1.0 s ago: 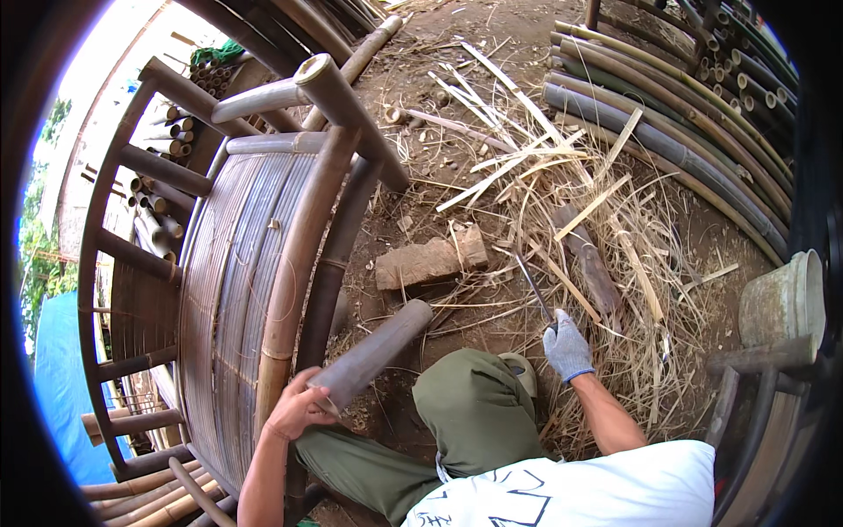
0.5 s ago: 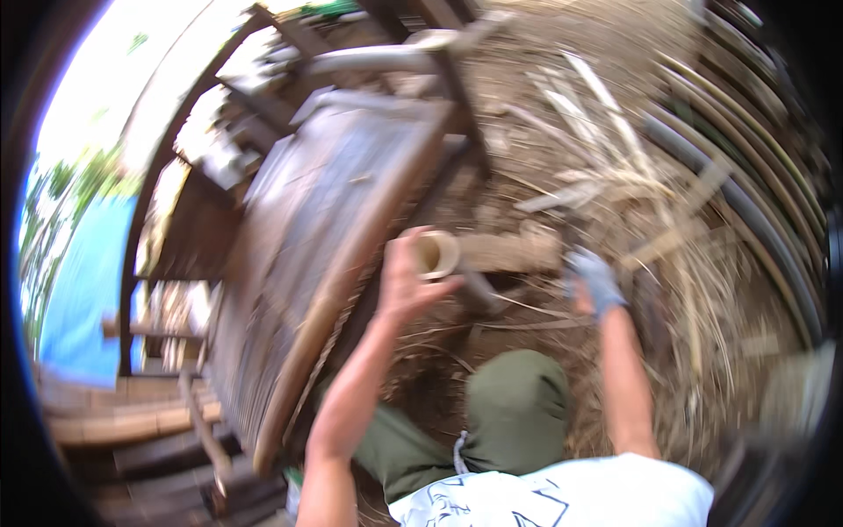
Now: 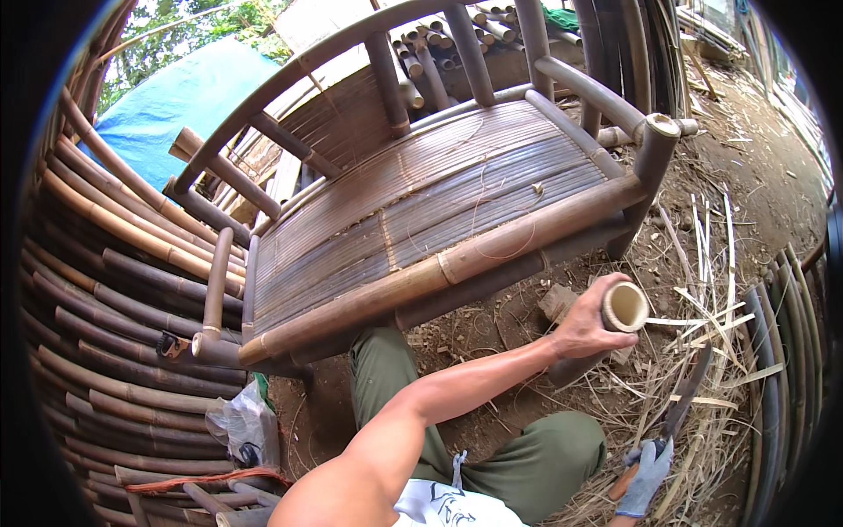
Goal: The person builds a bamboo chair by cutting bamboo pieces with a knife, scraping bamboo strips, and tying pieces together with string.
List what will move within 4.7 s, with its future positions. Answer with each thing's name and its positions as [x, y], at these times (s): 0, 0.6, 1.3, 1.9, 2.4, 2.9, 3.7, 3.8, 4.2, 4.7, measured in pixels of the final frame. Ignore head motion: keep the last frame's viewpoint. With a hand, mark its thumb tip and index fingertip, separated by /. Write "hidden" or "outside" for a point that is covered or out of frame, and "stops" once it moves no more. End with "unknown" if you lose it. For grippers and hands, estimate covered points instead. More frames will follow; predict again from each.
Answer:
short hollow bamboo tube: [610, 323] [640, 343] [681, 350] [669, 364] [667, 376] [665, 378] [706, 342] [687, 336] stops
machete with black and orange handle: [677, 411] [684, 398] [698, 410] [681, 377] [674, 378] [668, 382] [707, 337] [694, 324] [678, 294] [690, 313]
dark wooden club: [677, 433] [677, 433] [677, 433] [677, 433] [677, 433] [677, 433] [677, 433] [677, 433] [667, 418] hidden
left hand: [635, 344]/[628, 277] [641, 373]/[653, 304] [681, 377]/[694, 306] [656, 391]/[680, 329] [647, 401]/[673, 339] [644, 403]/[673, 342] [700, 332]/[686, 333] [683, 349]/[664, 345] [641, 344]/[642, 312] [659, 357]/[643, 334]
right hand: [653, 441]/[663, 432] [646, 448]/[657, 433] [653, 456]/[667, 444] [648, 432]/[663, 420] [641, 430]/[652, 425] [640, 433]/[647, 433] [675, 367]/[676, 371] [673, 360]/[673, 359] [639, 452]/[659, 455] unknown

